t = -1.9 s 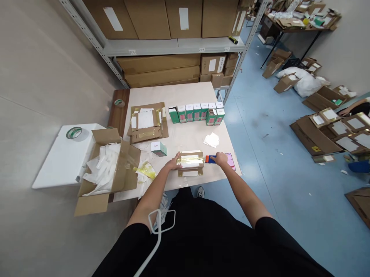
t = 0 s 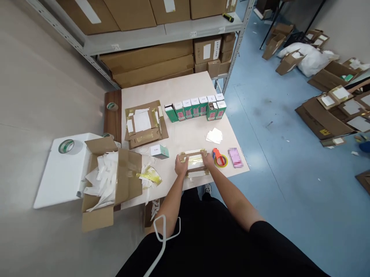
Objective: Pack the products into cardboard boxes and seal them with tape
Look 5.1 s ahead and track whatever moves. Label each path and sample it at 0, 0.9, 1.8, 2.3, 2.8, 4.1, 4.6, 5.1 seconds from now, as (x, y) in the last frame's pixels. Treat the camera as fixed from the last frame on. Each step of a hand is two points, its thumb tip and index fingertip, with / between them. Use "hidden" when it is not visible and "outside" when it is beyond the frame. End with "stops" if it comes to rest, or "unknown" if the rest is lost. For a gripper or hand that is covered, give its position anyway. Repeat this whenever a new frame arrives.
small cardboard shipping box: (195, 162) (193, 161) (190, 155) (192, 162) (191, 167) (177, 178) (142, 205) (135, 225)
left hand: (187, 157)/(177, 154) (181, 154)/(182, 158) (171, 157)/(173, 154) (182, 161)/(174, 157) (180, 167)/(174, 162) (174, 191)/(174, 192) (158, 209)/(157, 208) (148, 231)/(148, 229)
right hand: (202, 152)/(206, 156) (203, 152)/(207, 155) (209, 151)/(205, 149) (201, 161)/(206, 151) (209, 160)/(212, 155) (195, 170)/(195, 161) (151, 183)/(146, 173) (114, 203)/(110, 208)

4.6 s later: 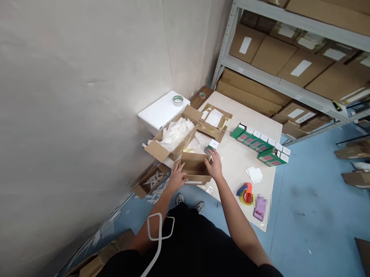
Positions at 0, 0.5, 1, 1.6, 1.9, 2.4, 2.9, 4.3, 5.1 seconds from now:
small cardboard shipping box: (195, 167) (175, 174) (173, 175) (180, 174) (199, 171) (239, 179) (241, 165) (230, 156) (231, 161)
mint green product carton: (212, 146) (212, 146) (212, 146) (212, 146) (212, 146) (212, 146) (212, 146) (210, 137) (229, 163)
white packing paper strips: hidden hidden hidden (176, 142) (202, 151) (234, 181) (244, 168) (227, 155) hidden
left hand: (187, 179)/(187, 178) (170, 186)/(171, 185) (169, 186)/(170, 185) (174, 185)/(175, 184) (189, 183)/(189, 182) (219, 183)/(219, 183) (220, 177)/(226, 172) (205, 132)/(203, 127) (219, 162)/(223, 156)
right hand: (207, 159)/(208, 150) (171, 148)/(164, 149) (162, 147)/(160, 146) (172, 144)/(174, 137) (205, 154)/(204, 152) (244, 179)/(242, 173) (244, 174)/(243, 166) unknown

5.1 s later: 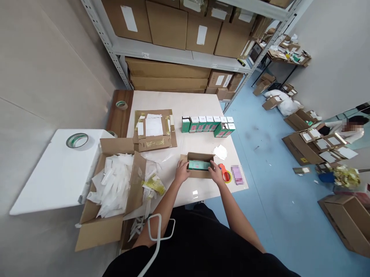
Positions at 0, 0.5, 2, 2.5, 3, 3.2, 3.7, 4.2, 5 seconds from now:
small cardboard shipping box: (198, 165) (202, 168) (150, 222) (145, 227) (158, 215) (174, 202) (203, 178) (197, 169) (195, 168)
mint green product carton: (199, 165) (200, 170) (155, 217) (153, 219) (160, 211) (172, 203) (199, 179) (195, 168) (196, 167)
white packing paper strips: hidden hidden hidden (118, 192) (142, 192) (171, 190) (202, 171) (197, 163) hidden
left hand: (190, 171)/(189, 162) (192, 178)/(191, 176) (157, 236)/(157, 236) (154, 239)/(152, 238) (161, 229)/(161, 230) (174, 217)/(173, 216) (192, 190)/(191, 190) (187, 174)/(182, 167) (184, 184)/(189, 171)
right hand: (209, 167)/(210, 160) (217, 177)/(215, 169) (131, 191)/(123, 195) (125, 190)/(115, 193) (149, 193)/(142, 196) (180, 194)/(174, 195) (217, 173)/(212, 168) (215, 177)/(215, 169) (206, 182)/(205, 169)

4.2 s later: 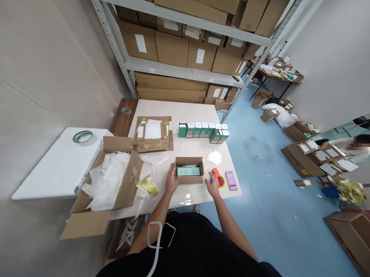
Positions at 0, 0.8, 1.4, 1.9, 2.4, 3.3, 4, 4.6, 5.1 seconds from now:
small cardboard shipping box: (189, 170) (189, 170) (189, 170) (191, 169) (190, 170) (198, 171) stops
orange and blue tape dispenser: (218, 178) (218, 178) (218, 178) (218, 178) (218, 178) (216, 178) (212, 174) (206, 170) (203, 171)
left hand: (179, 175)/(175, 169) (176, 186)/(183, 174) (178, 176)/(178, 170) (178, 170)/(179, 159) (182, 183)/(185, 169) (189, 182)/(192, 167) (192, 185)/(193, 167) (194, 183)/(195, 168) (192, 164)/(194, 162)
right hand: (206, 179)/(208, 172) (198, 185)/(198, 172) (202, 175)/(205, 171) (200, 174)/(206, 173) (199, 174)/(204, 171) (212, 182)/(215, 178) unknown

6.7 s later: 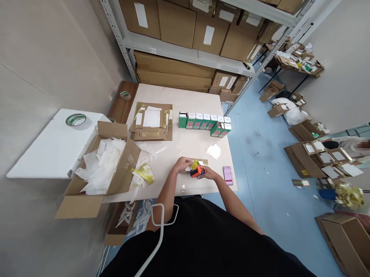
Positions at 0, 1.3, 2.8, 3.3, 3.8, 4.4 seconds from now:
orange and blue tape dispenser: (197, 170) (201, 162) (193, 162) (192, 161) (199, 163) (217, 164)
left hand: (194, 163)/(193, 164) (181, 158)/(183, 158) (180, 163)/(176, 163) (181, 160)/(180, 158) stops
right hand: (198, 179)/(195, 171) (201, 165)/(205, 164) (191, 166)/(198, 164) (190, 164)/(197, 163) (198, 162)/(206, 162) (216, 164)/(224, 163)

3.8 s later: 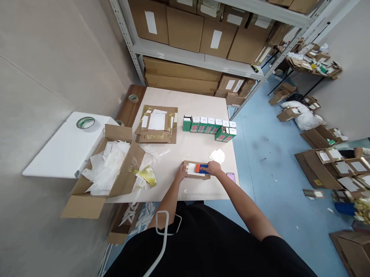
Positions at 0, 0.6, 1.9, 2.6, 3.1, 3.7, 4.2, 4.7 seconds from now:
small cardboard shipping box: (197, 170) (197, 169) (185, 168) (177, 169) (196, 167) (196, 165) (195, 164) hidden
orange and blue tape dispenser: (202, 168) (221, 170) (198, 168) (174, 164) (198, 163) (210, 165) (218, 167) (196, 164)
left hand: (186, 164)/(184, 162) (186, 164)/(184, 162) (172, 161)/(168, 160) (168, 160)/(169, 157) (188, 158)/(187, 156) stops
right hand: (200, 168)/(209, 168) (220, 170)/(228, 170) (197, 167)/(205, 170) (172, 166)/(179, 160) (197, 163)/(204, 163) (210, 165)/(217, 167) (220, 167)/(227, 170) (198, 164)/(203, 169)

